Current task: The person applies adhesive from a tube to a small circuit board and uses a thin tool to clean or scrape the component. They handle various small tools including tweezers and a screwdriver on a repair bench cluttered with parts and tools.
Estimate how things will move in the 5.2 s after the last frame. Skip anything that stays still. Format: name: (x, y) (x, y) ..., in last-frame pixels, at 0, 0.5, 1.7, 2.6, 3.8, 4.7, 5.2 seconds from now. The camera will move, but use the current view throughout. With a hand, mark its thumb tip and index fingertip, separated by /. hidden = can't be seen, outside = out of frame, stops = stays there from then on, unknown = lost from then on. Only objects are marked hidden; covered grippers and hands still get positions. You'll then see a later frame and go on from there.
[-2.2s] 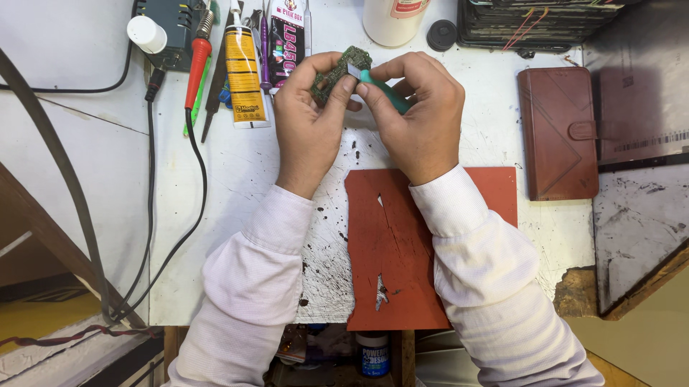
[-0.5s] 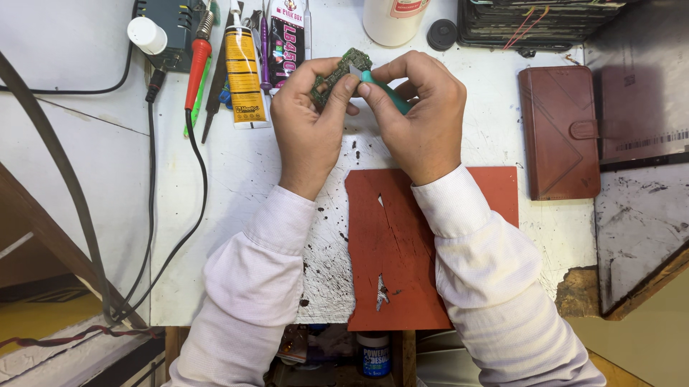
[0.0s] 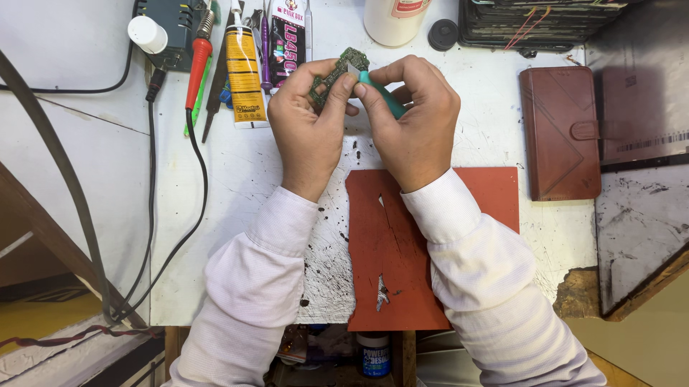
left hand: (351, 75)/(347, 66) (344, 74)/(340, 57) (352, 78)/(346, 66) (347, 75)/(331, 62) (349, 78)/(347, 56) (348, 76)/(350, 56) (348, 75)/(353, 56)

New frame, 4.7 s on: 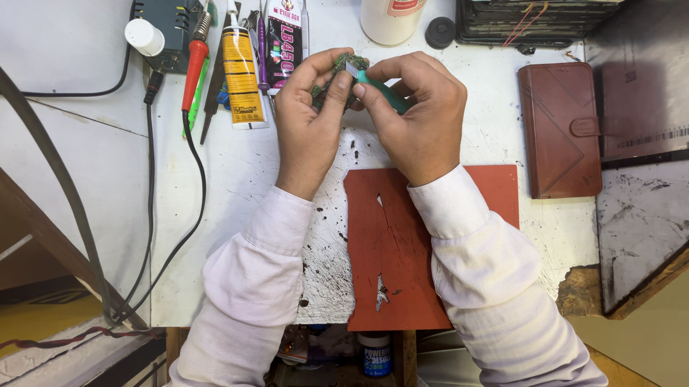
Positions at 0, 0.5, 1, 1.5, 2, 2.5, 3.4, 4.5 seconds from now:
small green circuit board: (338, 75) (342, 76) (342, 74) (343, 75) (362, 78) (359, 71) (355, 71) (346, 62)
teal-handled blade knife: (378, 87) (380, 87) (383, 85) (390, 83) (418, 77) (401, 72) (386, 85) (395, 79)
left hand: (347, 73)/(348, 53) (347, 72)/(352, 53) (354, 71)/(353, 59) (337, 63)/(344, 50) (352, 74)/(349, 53) (353, 76)/(341, 47) (355, 79)/(345, 43) (322, 65)/(317, 34)
right hand: (361, 85)/(371, 75) (365, 86)/(375, 76) (366, 82)/(383, 75) (374, 75)/(391, 70) (379, 76)/(398, 50) (390, 63)/(395, 35) (370, 82)/(385, 74) (380, 72)/(397, 69)

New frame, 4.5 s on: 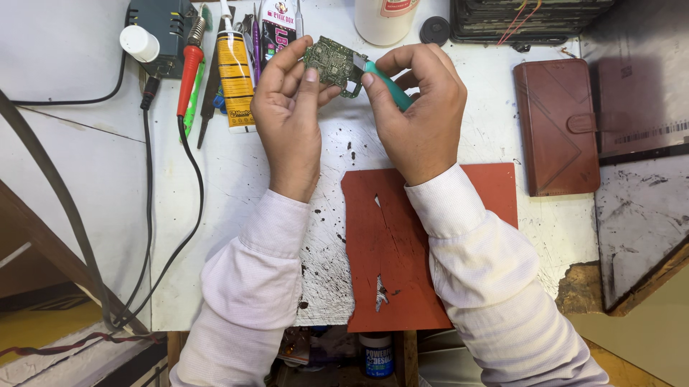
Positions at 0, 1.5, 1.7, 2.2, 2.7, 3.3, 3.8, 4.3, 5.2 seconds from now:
small green circuit board: (335, 66) (347, 69) stops
teal-handled blade knife: (384, 82) (370, 94) (372, 93) stops
left hand: (311, 69)/(305, 38) (328, 70)/(325, 46) (336, 75)/(328, 45) (343, 81)/(329, 44) (342, 79)/(328, 47) (342, 80)/(331, 49) (340, 78)/(328, 47) (337, 75)/(327, 45) (347, 81)/(331, 45)
right hand: (368, 75)/(385, 71) (355, 92)/(369, 84) (356, 89)/(370, 80) (357, 86)/(363, 70) stops

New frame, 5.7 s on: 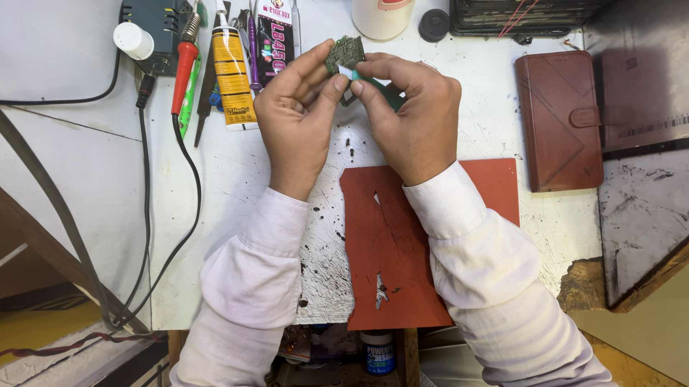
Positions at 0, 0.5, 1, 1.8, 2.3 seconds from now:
small green circuit board: (346, 62) (343, 64) (347, 64) (349, 72) (330, 72)
teal-handled blade knife: (372, 86) (377, 81) (380, 75) (389, 70) (382, 73)
left hand: (343, 78)/(327, 42) (337, 76)/(314, 35) (332, 72)/(311, 35) (327, 68)/(303, 39) (335, 73)/(318, 62)
right hand: (357, 83)/(361, 67) (339, 99)/(361, 57) (362, 87)/(357, 69) (369, 79)/(362, 74) (358, 74)/(351, 65)

